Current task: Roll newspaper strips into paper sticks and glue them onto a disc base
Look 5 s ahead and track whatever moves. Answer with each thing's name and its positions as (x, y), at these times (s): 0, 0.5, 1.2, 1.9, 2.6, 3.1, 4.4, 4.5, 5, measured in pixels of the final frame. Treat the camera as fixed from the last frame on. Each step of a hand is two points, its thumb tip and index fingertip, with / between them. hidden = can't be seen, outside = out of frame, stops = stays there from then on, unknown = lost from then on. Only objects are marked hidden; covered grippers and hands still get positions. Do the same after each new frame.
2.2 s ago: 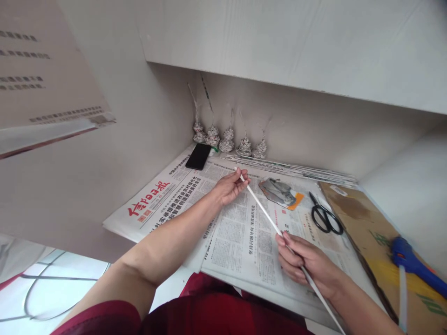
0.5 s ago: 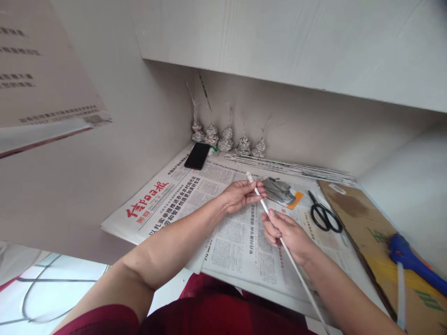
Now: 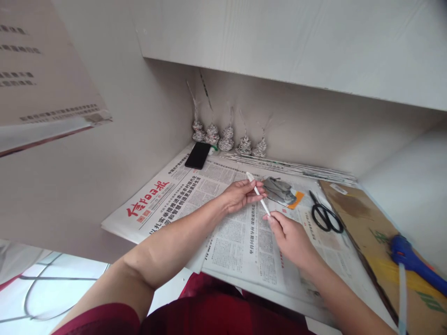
rolled white paper stick: (270, 217) (278, 235) (281, 243) (282, 244) (279, 244) (279, 241) (282, 241) (279, 242) (280, 246)
right hand: (268, 217)/(267, 224) (267, 213)/(268, 224) (265, 210)/(265, 220) (266, 207)/(264, 219) (261, 203)/(258, 213) (265, 209)/(264, 220) (264, 203)/(260, 213) (261, 206)/(260, 215) (261, 207)/(259, 219)

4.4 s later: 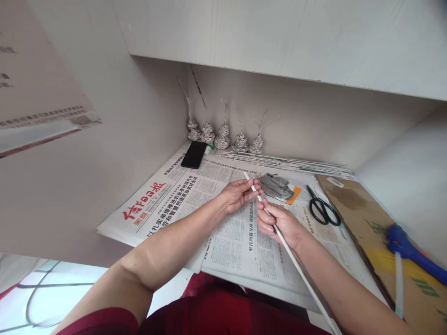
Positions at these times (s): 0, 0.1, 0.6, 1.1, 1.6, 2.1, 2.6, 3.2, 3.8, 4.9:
rolled white paper stick: (281, 236) (277, 238) (278, 241) (279, 238) (280, 241) (281, 241) (280, 238) (277, 237) (273, 228) (290, 234)
left hand: (252, 181)/(257, 182) (251, 180)/(257, 181) (250, 179)/(254, 180) (252, 180)/(255, 181) (250, 179)/(254, 179) (251, 179)/(256, 180) (251, 179)/(256, 179) (250, 178)/(254, 179) (244, 173)/(247, 176) (230, 165)/(235, 167)
right hand: (261, 199)/(258, 210) (259, 203)/(258, 212) (259, 204)/(257, 216) (255, 194)/(252, 204) (257, 197)/(255, 206) (260, 201)/(261, 212) (263, 200)/(262, 214) (254, 197)/(251, 204) (260, 214)/(262, 223) (308, 255)/(303, 272)

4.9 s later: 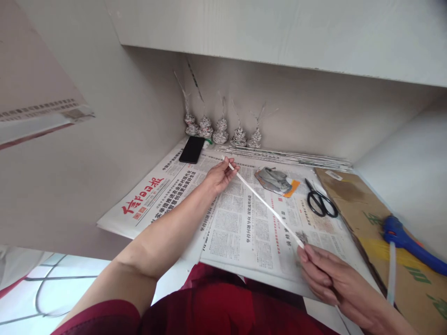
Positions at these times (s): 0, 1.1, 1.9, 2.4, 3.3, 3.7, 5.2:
rolled white paper stick: (286, 226) (278, 226) (273, 227) (274, 231) (276, 230) (277, 234) (277, 241)
left hand: (227, 159)/(232, 161) (237, 163)/(242, 166) (249, 174)/(254, 175) (253, 180)/(258, 178) (255, 181)/(259, 179) (255, 182)/(259, 179) (259, 187)/(262, 184)
right hand: (303, 245)/(298, 262) (278, 221)/(272, 231) (262, 205)/(260, 215) (256, 196)/(257, 206) (260, 192)/(260, 205) (256, 196)/(256, 207) (393, 228)/(390, 221)

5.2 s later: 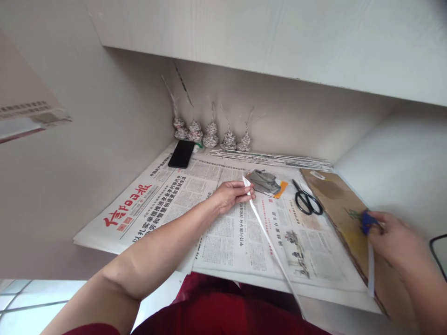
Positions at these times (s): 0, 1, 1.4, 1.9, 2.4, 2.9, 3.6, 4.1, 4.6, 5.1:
rolled white paper stick: (269, 241) (270, 243) (271, 244) (272, 245) (273, 245) (273, 246) (274, 244) (275, 245) (275, 243) (281, 243)
blue hot glue gun: (374, 224) (330, 214) (288, 215) (288, 216) (286, 216) (296, 216) (359, 220) stops
left hand: (249, 189)/(252, 186) (254, 194)/(254, 188) (262, 200)/(261, 193) (263, 200)/(262, 193) (263, 201)/(262, 192) (263, 200)/(261, 192) (259, 199)/(259, 196) (259, 198)/(259, 196) (260, 199)/(259, 196) (258, 195)/(259, 193)
right hand: (368, 221)/(365, 214) (325, 220)/(324, 215) (291, 227)/(287, 219) (288, 225)/(288, 222) (288, 225)/(289, 224) (304, 226)/(300, 217) (374, 231)/(365, 216) unknown

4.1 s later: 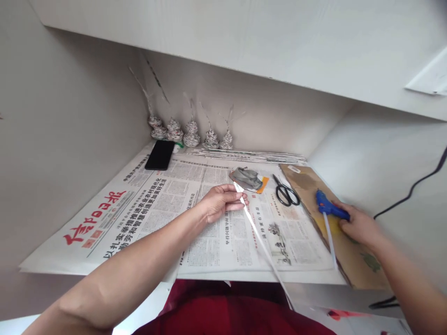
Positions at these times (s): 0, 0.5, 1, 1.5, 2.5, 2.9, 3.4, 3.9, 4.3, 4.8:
rolled white paper stick: (260, 239) (259, 237) (265, 236) (268, 236) (265, 234) (284, 235) (293, 236) (295, 240) (297, 242) (296, 249)
left hand: (243, 195)/(243, 193) (243, 196)/(243, 193) (242, 192)/(243, 190) (241, 191)/(240, 189) (241, 192)/(241, 190) (242, 198)/(241, 192) (246, 182)/(248, 178) (246, 180)/(246, 179) (247, 181)/(248, 180) (261, 196)/(259, 199)

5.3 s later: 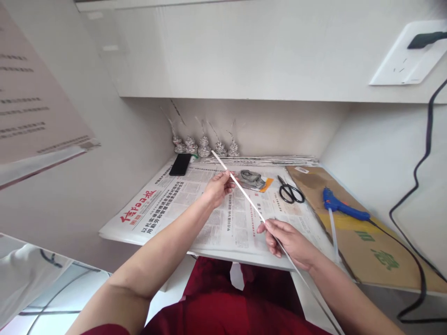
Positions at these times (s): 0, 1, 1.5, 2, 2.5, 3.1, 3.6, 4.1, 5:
rolled white paper stick: (263, 219) (240, 196) (236, 190) (237, 191) (235, 189) (238, 194) (238, 194) (236, 192) (232, 184)
left hand: (234, 173)/(237, 177) (229, 174)/(231, 172) (233, 179)/(233, 173) (233, 180)/(233, 173) (235, 182)/(235, 183) (237, 185)/(236, 185) (239, 191)/(238, 187) (238, 186)/(236, 184) (241, 192)/(240, 190)

